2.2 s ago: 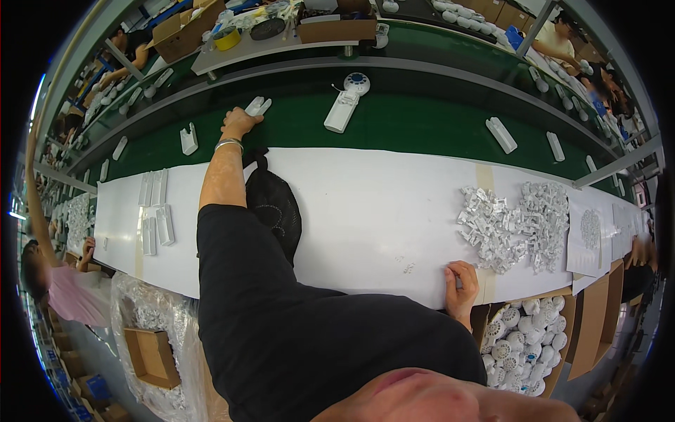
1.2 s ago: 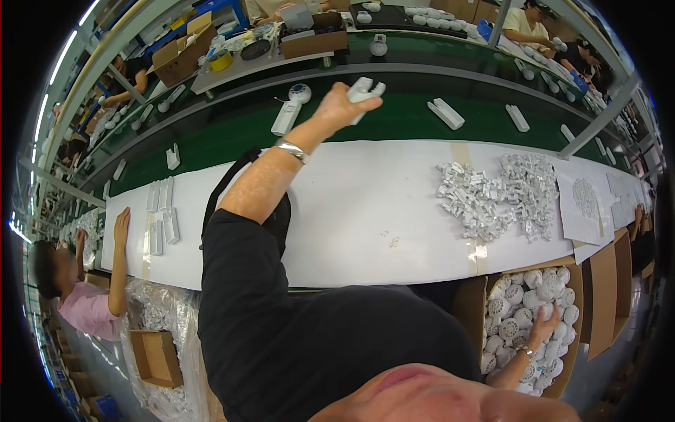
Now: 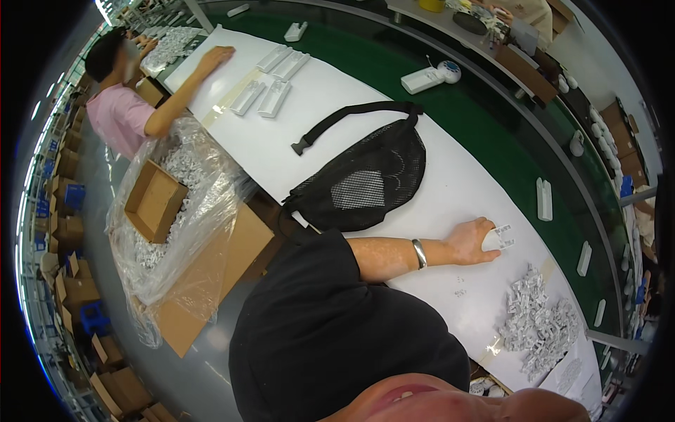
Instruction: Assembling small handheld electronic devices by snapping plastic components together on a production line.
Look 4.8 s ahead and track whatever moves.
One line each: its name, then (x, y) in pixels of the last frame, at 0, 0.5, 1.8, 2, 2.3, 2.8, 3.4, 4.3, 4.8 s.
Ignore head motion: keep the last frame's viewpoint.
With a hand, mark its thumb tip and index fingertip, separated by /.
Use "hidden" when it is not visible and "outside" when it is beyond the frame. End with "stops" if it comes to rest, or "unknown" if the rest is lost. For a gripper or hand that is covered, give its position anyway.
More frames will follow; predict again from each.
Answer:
white plastic handle shell: (495, 239) (497, 237) (490, 236) (491, 236) (493, 230) (501, 243) (488, 230) (480, 253) (463, 267)
round white fan head with blue center: hidden hidden hidden hidden (531, 413) (518, 313) (544, 296) (519, 240) (505, 244)
left hand: (493, 250)/(489, 227) (493, 251)/(490, 228) (490, 252)/(487, 228) (492, 249)/(490, 225) (491, 246)/(487, 222) (497, 254)/(495, 231) (487, 245)/(484, 219) (482, 270)/(485, 245) (485, 266)/(483, 263)
right hand: (499, 375)/(501, 376) (474, 411)/(474, 421) (493, 420)/(490, 415) outside outside/(530, 407) (525, 324)/(529, 292) (553, 307)/(552, 288) (524, 241)/(525, 229) (507, 249)/(514, 235)

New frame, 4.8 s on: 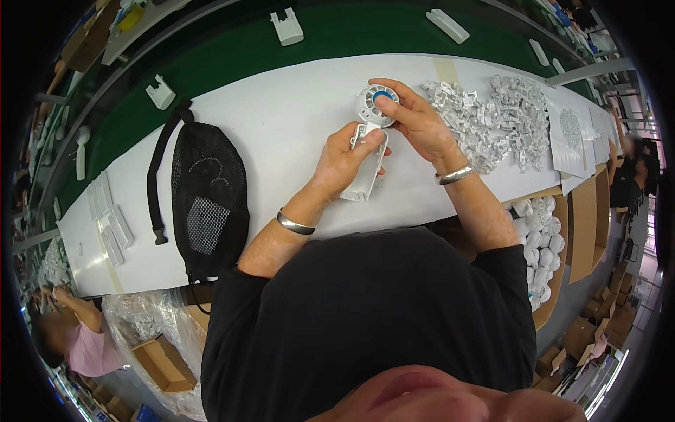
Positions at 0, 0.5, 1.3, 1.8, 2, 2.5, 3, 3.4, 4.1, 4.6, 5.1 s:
white plastic handle shell: (365, 166) (360, 175) (369, 165) (343, 153) (334, 143) (347, 143) (350, 143) (347, 143) (350, 144) (355, 148) (364, 152)
round white fan head with blue center: (378, 104) (371, 106) (373, 104) (331, 93) (315, 87) (339, 84) (342, 85) (339, 86) (341, 85) (349, 88) (354, 90)
small white plastic clip: hidden hidden hidden hidden hidden (429, 86) (439, 88) (438, 75) (396, 160) (352, 157) (359, 121)
left hand: (382, 144)/(381, 140) (370, 146)/(376, 140) (386, 133)/(385, 140) (348, 116)/(350, 119) (331, 108)/(333, 108) (354, 130)/(354, 111) (365, 133)/(360, 111) (361, 130)/(355, 110) (363, 131)/(357, 109) (368, 140)/(364, 116) (379, 143)/(376, 119)
right hand: (383, 108)/(379, 85) (358, 168)/(358, 138) (375, 106)/(362, 102) (425, 71)/(417, 54) (479, 77)/(475, 71) (440, 85)/(431, 82) (447, 94)/(437, 84) (438, 88)/(436, 74) (413, 164)/(402, 160) (371, 167)/(362, 162) (375, 132)/(371, 125)

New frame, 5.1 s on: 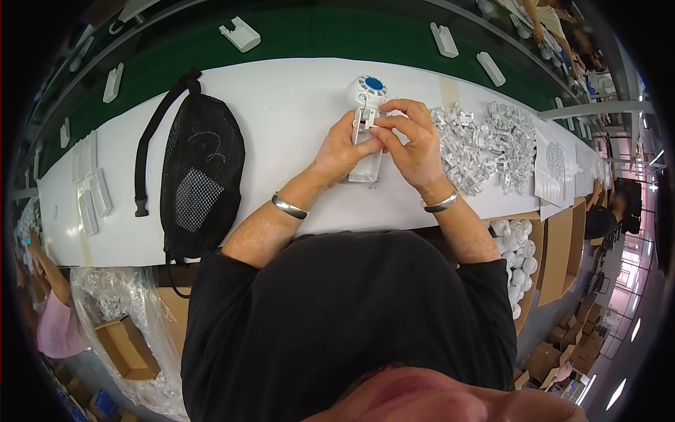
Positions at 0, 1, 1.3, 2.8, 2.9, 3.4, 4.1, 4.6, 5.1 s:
white plastic handle shell: (366, 151) (371, 156) (372, 155) (396, 107) (412, 82) (229, 24) (208, 37) stops
round white fan head with blue center: (367, 92) (377, 90) (378, 93) (407, 56) (431, 33) outside (213, 9) stops
small white plastic clip: (368, 120) (378, 124) (374, 125) (399, 84) (412, 64) hidden hidden hidden hidden
white plastic handle shell: (444, 40) (444, 40) (444, 40) (444, 40) (444, 40) (444, 40) outside (462, 38) (399, 153)
left hand: (383, 145)/(382, 123) (385, 148)/(385, 124) (374, 132)/(380, 126) (397, 95)/(390, 88) (400, 63)/(391, 57) (226, 16)/(220, 24) (283, 21)/(242, 27) (343, 37)/(310, 32) (403, 171)/(384, 139)
right hand: (381, 133)/(379, 126) (384, 140)/(382, 136) (394, 146)/(400, 128) (405, 104)/(403, 86) (415, 101)/(418, 77) (522, 204)/(522, 195) (496, 256)/(502, 257) (507, 239)/(518, 248) (519, 250)/(528, 262)

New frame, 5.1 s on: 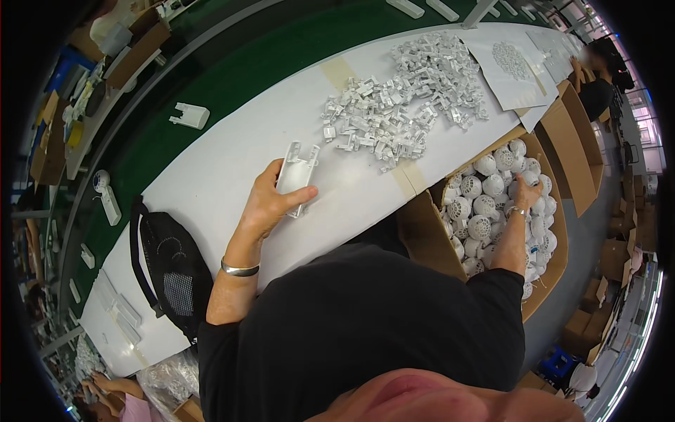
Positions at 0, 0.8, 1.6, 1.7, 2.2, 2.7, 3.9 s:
white plastic handle shell: (296, 178) (283, 218) (286, 221) (293, 224) (315, 229) (312, 223) (274, 201)
round white fan head with blue center: (526, 181) (326, 147) (330, 133) (326, 151) (325, 171) (318, 169) (251, 155)
left hand: (314, 189)/(291, 164) (299, 207)/(298, 194) (292, 203)/(301, 199) (296, 210)/(309, 205) (314, 213)/(326, 206) (311, 203)/(324, 197) (289, 193)/(280, 176)
right hand: (523, 172)/(541, 179) (335, 141)/(314, 114) (339, 152)/(323, 106) (339, 166)/(317, 122) (348, 192)/(312, 159) (335, 192)/(310, 170) (279, 205)/(264, 192)

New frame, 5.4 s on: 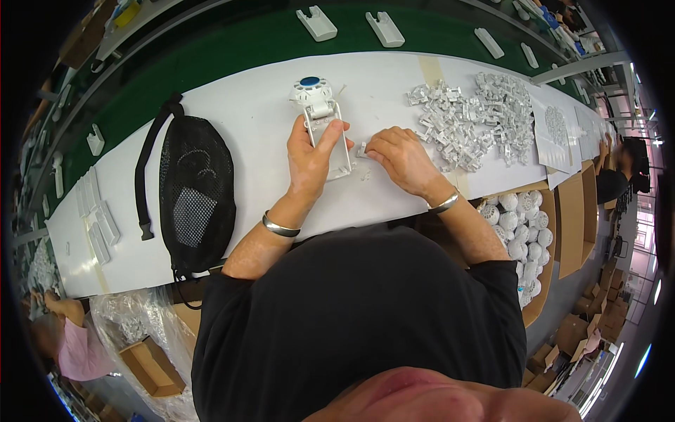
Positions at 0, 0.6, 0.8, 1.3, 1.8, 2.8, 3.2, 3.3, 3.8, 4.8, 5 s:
white plastic handle shell: (329, 142) (335, 145) (344, 151) (347, 150) (353, 143) (310, 16) (206, 52) stops
round white fan head with blue center: (310, 92) (317, 94) (328, 98) (332, 96) (339, 85) outside (220, 21) stops
small white plastic clip: (363, 150) (373, 149) (342, 129) (350, 129) (357, 111) hidden hidden hidden hidden hidden hidden
white plastic handle shell: (385, 30) (385, 30) (385, 30) (385, 30) (385, 30) (385, 30) (233, 49) (226, 51) (318, 15) (387, 167) (394, 175)
round white fan head with blue center: hidden hidden hidden hidden hidden hidden (522, 224) (531, 228) (536, 209) (445, 130) (442, 131)
left hand: (340, 127)/(333, 116) (356, 138)/(340, 121) (363, 148)/(347, 123) (366, 154)/(355, 130) (359, 122)/(354, 115) (306, 20)/(289, 25) (240, 45)/(201, 62) (241, 50)/(203, 66) (311, 36)/(271, 33) (411, 175)/(399, 160) (412, 176)/(409, 158)
right hand: (376, 158)/(374, 154) (387, 160)/(383, 158) (367, 139)/(363, 137) (367, 135)/(366, 124) (373, 120)/(365, 108) (501, 216)/(517, 217) (530, 219)/(532, 225) (539, 225)/(536, 226) (548, 225)/(541, 202) (452, 126)/(435, 110) (446, 128)/(428, 113)

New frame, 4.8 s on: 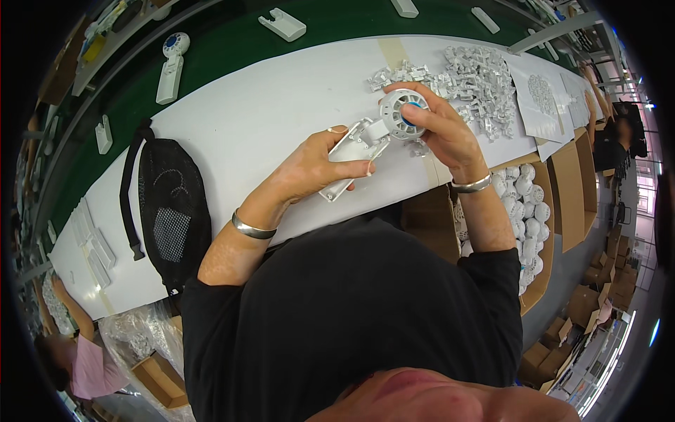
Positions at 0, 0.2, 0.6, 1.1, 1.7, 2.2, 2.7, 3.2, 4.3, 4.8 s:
white plastic handle shell: (351, 159) (360, 166) (353, 184) (343, 175) (342, 200) (340, 188) (344, 169) (344, 150) (358, 148) (363, 157)
round white fan head with blue center: (404, 113) (403, 115) (383, 122) (363, 114) hidden hidden (355, 115) (336, 102) (345, 94) (355, 100)
small white plastic clip: hidden hidden hidden hidden hidden hidden (398, 120) (357, 152) (357, 121) (363, 126)
left hand: (370, 166)/(362, 150) (371, 167)/(371, 148) (376, 161)/(376, 152) (364, 146)/(362, 143) (356, 180)/(353, 169) (359, 170)/(360, 172) (358, 147)/(356, 143) (362, 152)/(349, 127) (376, 151)/(359, 123) (371, 148)/(365, 129)
right hand: (408, 108)/(391, 93) (405, 111)/(386, 97) (384, 121)/(364, 103) (378, 162)/(371, 151) (350, 171)/(338, 169) (346, 144)/(343, 144) (407, 123)/(405, 117) (381, 152)/(377, 147) (370, 128)/(364, 126) (376, 139)/(371, 133)

